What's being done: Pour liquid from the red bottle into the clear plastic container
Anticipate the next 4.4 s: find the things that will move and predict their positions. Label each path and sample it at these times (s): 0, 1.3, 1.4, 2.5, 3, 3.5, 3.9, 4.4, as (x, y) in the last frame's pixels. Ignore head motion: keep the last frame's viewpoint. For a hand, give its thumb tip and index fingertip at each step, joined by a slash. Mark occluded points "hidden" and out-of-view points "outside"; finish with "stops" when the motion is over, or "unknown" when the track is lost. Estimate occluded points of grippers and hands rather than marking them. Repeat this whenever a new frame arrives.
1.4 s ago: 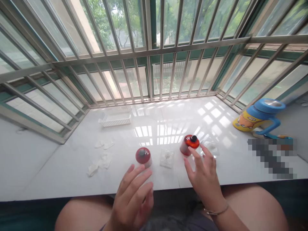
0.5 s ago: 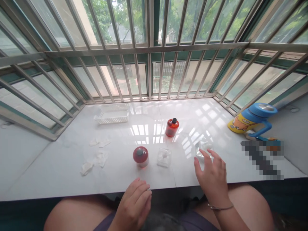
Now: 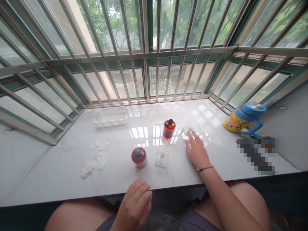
clear square plastic container: (162, 160) (161, 174) (161, 174) (162, 175) (161, 174) (159, 174) stops
clear plastic pump bottle: (191, 134) (183, 128) stops
white pump head with tube: (163, 155) (162, 171) (161, 171) (162, 173) (161, 172) (163, 169) (166, 168) (170, 186)
left hand: (146, 196)/(153, 194) (159, 181)/(160, 163) (160, 181)/(160, 162) (166, 184)/(160, 166) (165, 183)/(156, 173) (166, 184)/(157, 165) (167, 183)/(158, 162) (162, 195)/(156, 177)
right hand: (188, 143)/(188, 132) (157, 176)/(161, 171) (158, 176)/(161, 170) (173, 171)/(167, 163) (171, 173)/(165, 165) (164, 172)/(165, 168) (167, 172)/(168, 167) (169, 186)/(169, 179)

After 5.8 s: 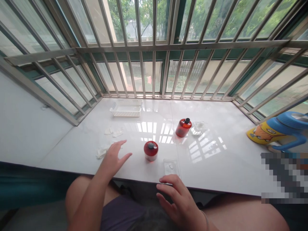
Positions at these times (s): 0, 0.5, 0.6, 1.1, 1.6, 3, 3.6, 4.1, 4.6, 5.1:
dark red bottle: (151, 150) (151, 150) (153, 150) (152, 151) (152, 150) (151, 149) (152, 149) (152, 149) (152, 149) (150, 156)
small black bottle cap: (151, 146) (151, 146) (151, 145) (151, 145) (151, 146) (151, 144) (175, 142) (174, 149) stops
left hand: (129, 152)/(126, 141) (154, 147)/(156, 142) (154, 147)/(155, 144) (155, 146)/(155, 145) (158, 148)/(151, 141) (157, 148)/(152, 139) (160, 153)/(153, 140) (160, 153)/(154, 140) (160, 153)/(153, 142) (159, 161)/(152, 149)
right hand: (163, 194)/(157, 188) (168, 195)/(161, 188) (168, 194)/(161, 188) (165, 198)/(158, 193) (162, 202)/(155, 198) (151, 148)/(153, 143) (173, 144)/(174, 143) (176, 148)/(175, 148) (176, 172)/(179, 158) (167, 169)/(170, 155)

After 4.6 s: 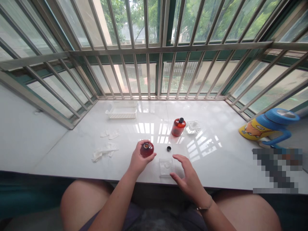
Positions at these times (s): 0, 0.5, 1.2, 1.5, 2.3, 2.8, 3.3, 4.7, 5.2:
dark red bottle: (147, 150) (146, 157) (152, 180) (158, 180) (169, 184) (173, 185) (192, 169) (180, 161) (178, 167)
clear square plastic container: (167, 168) (165, 165) (164, 161) (164, 161) (164, 161) (164, 161) (163, 162) (157, 168) (154, 167)
left hand: (155, 154)/(148, 142) (154, 162)/(147, 149) (161, 188)/(154, 165) (170, 189)/(158, 166) (175, 203)/(163, 167) (163, 189)/(154, 158) (165, 171)/(159, 153) (161, 177)/(152, 159) (157, 176)/(149, 157)
right hand: (171, 171)/(174, 157) (163, 169)/(165, 155) (166, 193)/(163, 174) (163, 199)/(165, 169) (162, 202)/(171, 171) (164, 197)/(175, 171) (182, 173)/(194, 160) (172, 168)/(187, 154) (171, 175)/(180, 156)

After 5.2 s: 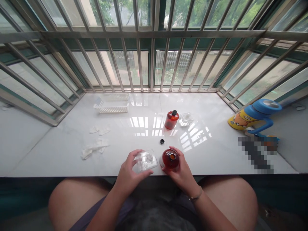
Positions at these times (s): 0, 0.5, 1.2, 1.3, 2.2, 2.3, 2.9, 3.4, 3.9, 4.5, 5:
dark red bottle: (170, 159) (168, 161) (170, 162) (169, 162) (171, 165) (171, 165) (174, 164) (175, 163) stops
clear square plastic container: (146, 161) (148, 164) (148, 166) (148, 166) (149, 169) (149, 168) (151, 166) stops
left hand: (150, 170)/(141, 152) (152, 174)/(145, 153) (154, 176)/(149, 155) (154, 176)/(149, 155) (155, 182)/(151, 157) (155, 179)/(150, 157) (156, 173)/(149, 156) (158, 175)/(150, 157) stops
right hand: (164, 168)/(172, 149) (168, 166)/(170, 151) (174, 163)/(167, 150) (175, 163)/(166, 149) (178, 168)/(166, 152) (179, 169)/(167, 151) (179, 169)/(168, 150) stops

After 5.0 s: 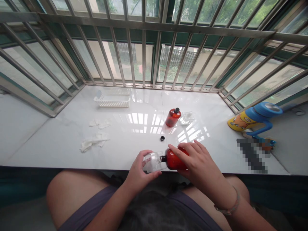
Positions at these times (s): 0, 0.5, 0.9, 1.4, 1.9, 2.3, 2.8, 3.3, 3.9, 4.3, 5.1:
right hand: (181, 163)/(170, 147) (182, 163)/(170, 147) (181, 163)/(171, 147) (182, 163)/(171, 147) (182, 162)/(171, 147) (182, 161)/(171, 147) (182, 160)/(171, 147) (183, 160)/(171, 147) (183, 160)/(171, 146) (183, 159)/(171, 146) (182, 157)/(170, 146)

